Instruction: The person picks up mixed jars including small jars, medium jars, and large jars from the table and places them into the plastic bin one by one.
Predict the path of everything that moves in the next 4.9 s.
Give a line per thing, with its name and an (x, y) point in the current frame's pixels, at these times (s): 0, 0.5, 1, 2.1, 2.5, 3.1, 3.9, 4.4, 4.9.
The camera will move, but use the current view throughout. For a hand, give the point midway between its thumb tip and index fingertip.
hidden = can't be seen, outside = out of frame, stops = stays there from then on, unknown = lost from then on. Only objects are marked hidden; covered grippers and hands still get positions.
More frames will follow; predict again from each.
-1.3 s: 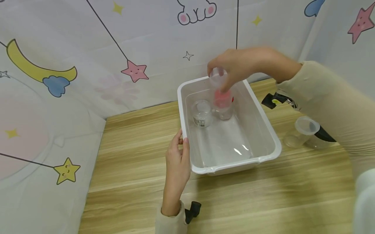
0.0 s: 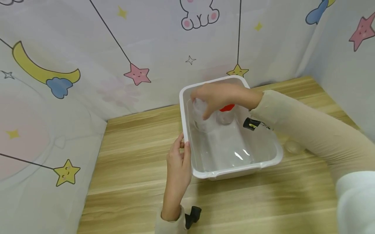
tall translucent plastic jar: (203, 117) (201, 119) (200, 124) (199, 130) (200, 131) stops
right hand: (196, 112) (194, 116) (193, 119) (189, 126) (191, 127) (191, 129) (191, 130) (194, 130) (195, 128)

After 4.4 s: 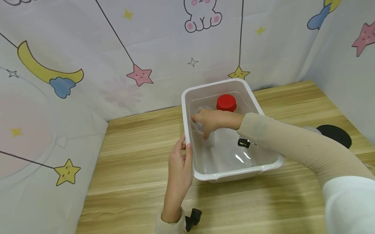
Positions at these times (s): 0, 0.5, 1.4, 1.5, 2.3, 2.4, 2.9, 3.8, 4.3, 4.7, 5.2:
right hand: (195, 131) (196, 129) (202, 117) (203, 115) (218, 100) (221, 97) (233, 91) (253, 97) (262, 102) (268, 108) (274, 119)

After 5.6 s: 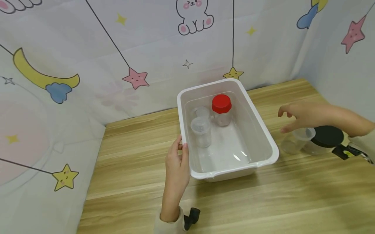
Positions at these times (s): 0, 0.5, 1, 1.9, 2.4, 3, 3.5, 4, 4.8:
tall translucent plastic jar: (297, 138) (297, 138) (297, 138) (297, 139) (297, 139) (296, 139) (295, 136) (296, 133) (298, 122)
right hand: (274, 124) (280, 130) (284, 135) (287, 137) (287, 136) (287, 136) (287, 132) (288, 129) (291, 119)

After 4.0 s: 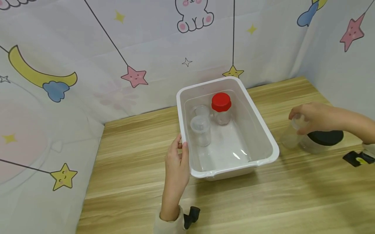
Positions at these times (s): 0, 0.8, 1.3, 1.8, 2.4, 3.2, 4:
tall translucent plastic jar: (296, 131) (298, 120) (299, 114) (296, 107) (291, 100) (290, 90) (286, 83)
right hand: (287, 127) (291, 117) (293, 109) (289, 103) (283, 96) (284, 87) (278, 78)

